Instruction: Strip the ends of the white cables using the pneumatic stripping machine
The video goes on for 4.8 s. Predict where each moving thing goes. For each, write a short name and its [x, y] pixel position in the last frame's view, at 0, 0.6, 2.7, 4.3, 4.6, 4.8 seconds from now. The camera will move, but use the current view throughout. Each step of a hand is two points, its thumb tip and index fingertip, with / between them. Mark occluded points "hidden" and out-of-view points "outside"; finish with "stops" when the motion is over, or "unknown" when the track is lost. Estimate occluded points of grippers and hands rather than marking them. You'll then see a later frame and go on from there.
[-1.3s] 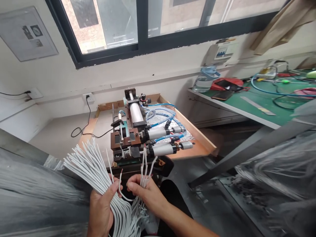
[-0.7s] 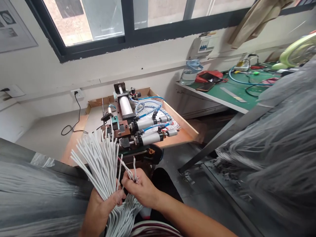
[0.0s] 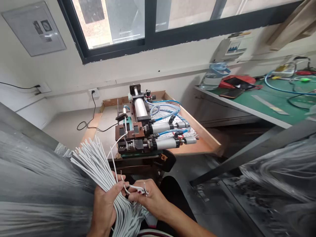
large bundle of white cables: [103, 176] [81, 170] hidden hidden hidden [102, 163]
small bunch of stripped white cables: [138, 190] [153, 186] [137, 157] [142, 160] stops
left hand: [122, 181]/[119, 176] [109, 169]/[104, 170] unknown
right hand: [131, 196]/[131, 201] [143, 191]/[142, 199] [126, 154]/[125, 159] [131, 158]/[129, 162] stops

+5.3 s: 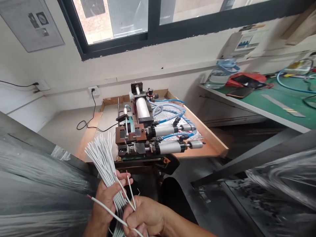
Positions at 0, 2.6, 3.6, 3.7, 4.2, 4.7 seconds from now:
large bundle of white cables: [109, 172] [101, 165] stops
small bunch of stripped white cables: [132, 205] [144, 163] [143, 161] [143, 160] [139, 158] [143, 161]
left hand: [124, 178]/[120, 173] [121, 171]/[114, 168] [119, 169]/[112, 166] [119, 168]/[113, 166] [123, 170]/[117, 165] [119, 169]/[116, 167]
right hand: [127, 226]/[125, 231] [131, 160]/[130, 166] [130, 158]/[129, 162] [131, 155]/[130, 161] [127, 155]/[122, 159] [131, 158]/[130, 164]

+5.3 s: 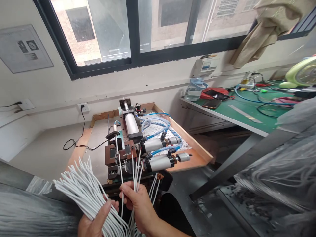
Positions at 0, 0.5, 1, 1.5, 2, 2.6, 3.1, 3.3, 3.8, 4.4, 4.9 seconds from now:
large bundle of white cables: [89, 196] [90, 197] [90, 196] [88, 198] [89, 196] [88, 198] [95, 200] [99, 200] [92, 201] [92, 200] [97, 201]
small bunch of stripped white cables: [136, 184] [130, 184] [134, 181] [135, 185] [135, 180] [137, 184] [131, 183] [134, 188] [140, 193] [139, 189] [132, 190]
left hand: [110, 202]/[106, 195] [112, 202]/[106, 195] [111, 202]/[108, 197] [113, 204]/[106, 198] [114, 202]/[105, 196] [108, 201]/[106, 199] [116, 207]/[113, 201] [117, 210]/[115, 203] [112, 207]/[110, 205] [113, 204]/[110, 204] [116, 208]/[114, 204]
right hand: [122, 184]/[122, 191] [116, 186]/[114, 191] [120, 180]/[119, 187] [120, 188]/[119, 195] [123, 179]/[120, 184] [123, 185]/[122, 190] [117, 187]/[116, 192] [119, 192]/[119, 198] [126, 194]/[125, 200] [126, 194]/[126, 202] [118, 196]/[119, 202]

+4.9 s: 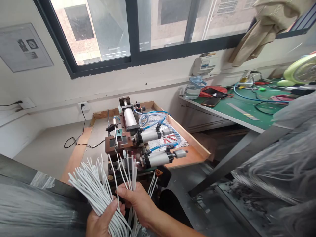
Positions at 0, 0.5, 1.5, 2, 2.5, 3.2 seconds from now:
large bundle of white cables: [99, 194] [94, 191] [93, 188] [94, 189] [93, 189] [95, 191]
small bunch of stripped white cables: [132, 183] [136, 177] [134, 175] [133, 178] [132, 174] [136, 177]
left hand: [117, 200]/[115, 197] [114, 196]/[111, 193] [113, 193]/[109, 192] [113, 193]/[112, 191] [112, 191]/[109, 191] [113, 192]/[111, 192]
right hand: [119, 188]/[120, 194] [123, 179]/[125, 188] [122, 173]/[121, 179] [121, 179]/[119, 185] [121, 174]/[119, 180] [125, 178]/[125, 184]

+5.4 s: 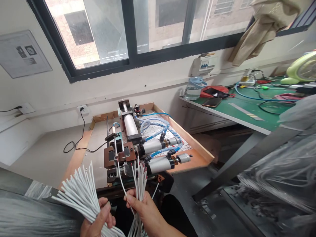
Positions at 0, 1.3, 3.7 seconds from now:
large bundle of white cables: [87, 203] [81, 217] hidden
small bunch of stripped white cables: [140, 190] outside [144, 201]
left hand: [108, 203]/[107, 201] [105, 216]/[104, 217] unknown
right hand: [129, 194]/[128, 202] outside [130, 204]/[127, 214]

